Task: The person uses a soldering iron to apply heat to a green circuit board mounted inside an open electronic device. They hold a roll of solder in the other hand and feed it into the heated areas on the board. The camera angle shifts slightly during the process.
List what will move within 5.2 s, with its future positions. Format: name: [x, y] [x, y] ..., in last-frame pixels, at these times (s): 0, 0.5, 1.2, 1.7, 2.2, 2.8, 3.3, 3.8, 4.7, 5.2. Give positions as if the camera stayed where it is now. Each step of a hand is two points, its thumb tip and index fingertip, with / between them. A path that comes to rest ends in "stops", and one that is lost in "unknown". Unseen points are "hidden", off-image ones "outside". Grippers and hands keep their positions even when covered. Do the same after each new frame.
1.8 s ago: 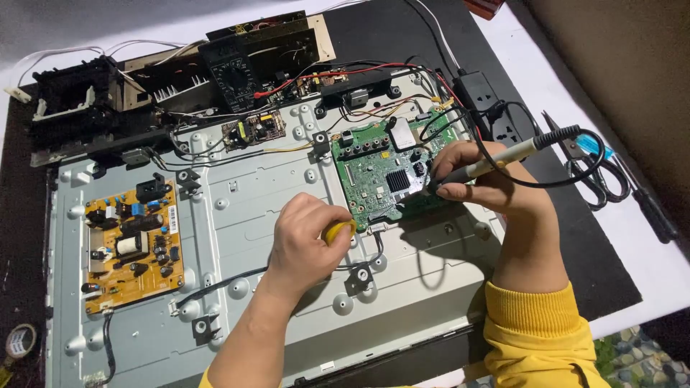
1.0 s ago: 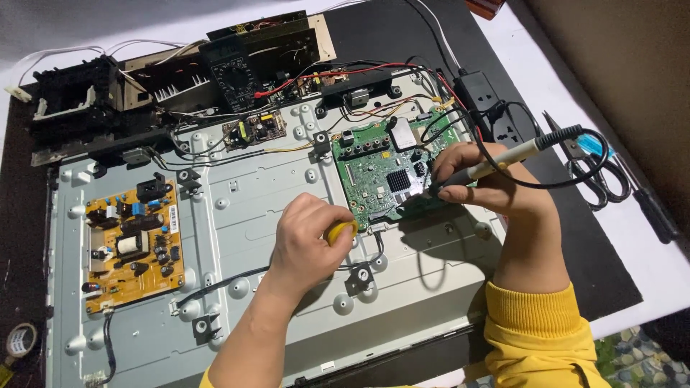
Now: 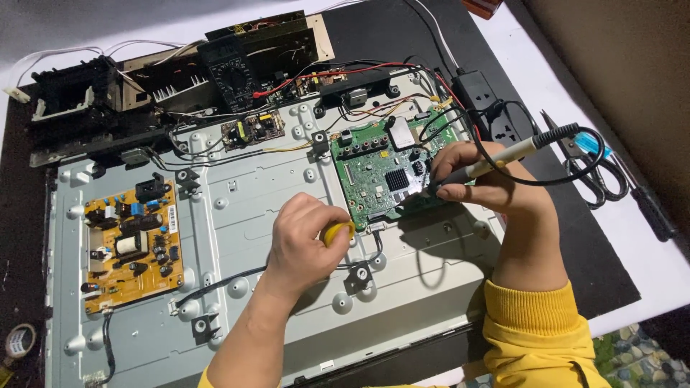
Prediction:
left hand: [347, 225]/[348, 222] [350, 226]/[351, 223] [349, 226]/[352, 224] [348, 225]/[351, 224] [352, 226]/[353, 223] [359, 228]/[361, 225] stops

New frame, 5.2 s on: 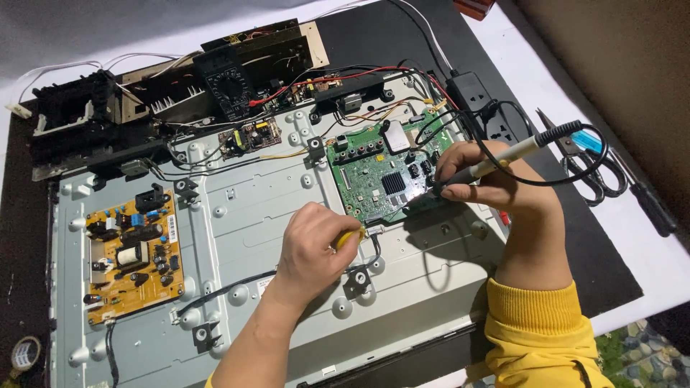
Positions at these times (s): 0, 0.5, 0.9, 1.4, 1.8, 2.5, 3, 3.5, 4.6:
white and black soldering iron: [499, 160] [500, 159] [514, 159] [505, 159] stops

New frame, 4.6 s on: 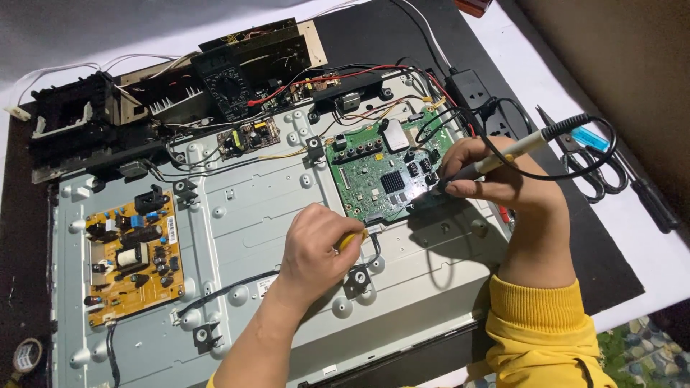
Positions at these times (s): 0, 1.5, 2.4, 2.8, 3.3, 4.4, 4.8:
yellow solder roll: [350, 239] [352, 241] [352, 242] [353, 241] [353, 241] [358, 222] [352, 222]
left hand: [361, 234]/[364, 230] [364, 235]/[367, 233] [363, 236]/[366, 233] [365, 236]/[368, 234] [364, 236]/[367, 234] [368, 213]/[373, 215] [361, 215]/[367, 215]
right hand: [443, 189]/[446, 182] [441, 190]/[443, 181] [440, 189]/[443, 180] [439, 188]/[442, 180] [441, 189]/[443, 181] [462, 184]/[463, 176] [449, 187]/[450, 178]

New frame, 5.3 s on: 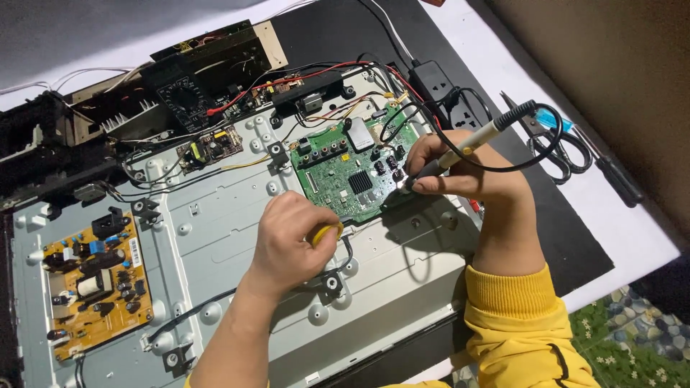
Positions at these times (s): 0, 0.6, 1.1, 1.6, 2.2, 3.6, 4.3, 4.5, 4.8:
white and black soldering iron: [463, 149] [462, 148] [460, 149] [464, 148] [464, 148] [468, 146] [472, 146] [471, 146] [478, 143]
right hand: [407, 188]/[408, 178] [409, 187]/[410, 177] [404, 188]/[407, 178] [408, 188]/[410, 176] [408, 185]/[411, 175] [411, 184]/[414, 174] [416, 182]/[418, 172] stops

